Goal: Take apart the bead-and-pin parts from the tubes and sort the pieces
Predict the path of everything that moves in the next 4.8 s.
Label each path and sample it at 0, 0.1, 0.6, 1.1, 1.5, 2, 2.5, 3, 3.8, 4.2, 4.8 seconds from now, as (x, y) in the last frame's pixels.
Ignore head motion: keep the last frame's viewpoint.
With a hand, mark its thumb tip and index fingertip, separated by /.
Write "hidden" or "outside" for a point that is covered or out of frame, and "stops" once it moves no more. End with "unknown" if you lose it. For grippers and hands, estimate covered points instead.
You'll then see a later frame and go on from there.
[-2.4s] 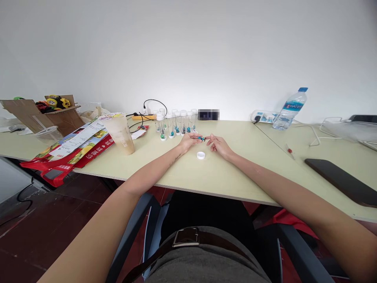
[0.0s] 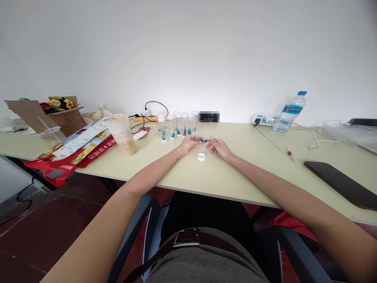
right hand: (211, 135)/(206, 143) (211, 135)/(206, 145) (211, 135)/(206, 145) (211, 136)/(205, 141) (208, 138)/(207, 147) (205, 144)/(208, 144) (205, 144)/(208, 141) (208, 139)/(208, 145) stops

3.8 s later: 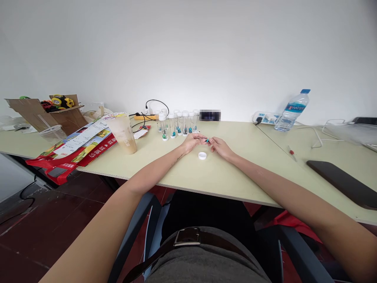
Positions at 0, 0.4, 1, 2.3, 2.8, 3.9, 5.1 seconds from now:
right hand: (208, 139)/(208, 144) (209, 139)/(209, 145) (208, 138)/(209, 145) (207, 141)/(210, 140) (210, 137)/(211, 140) (217, 132)/(209, 140) (215, 132)/(209, 139)

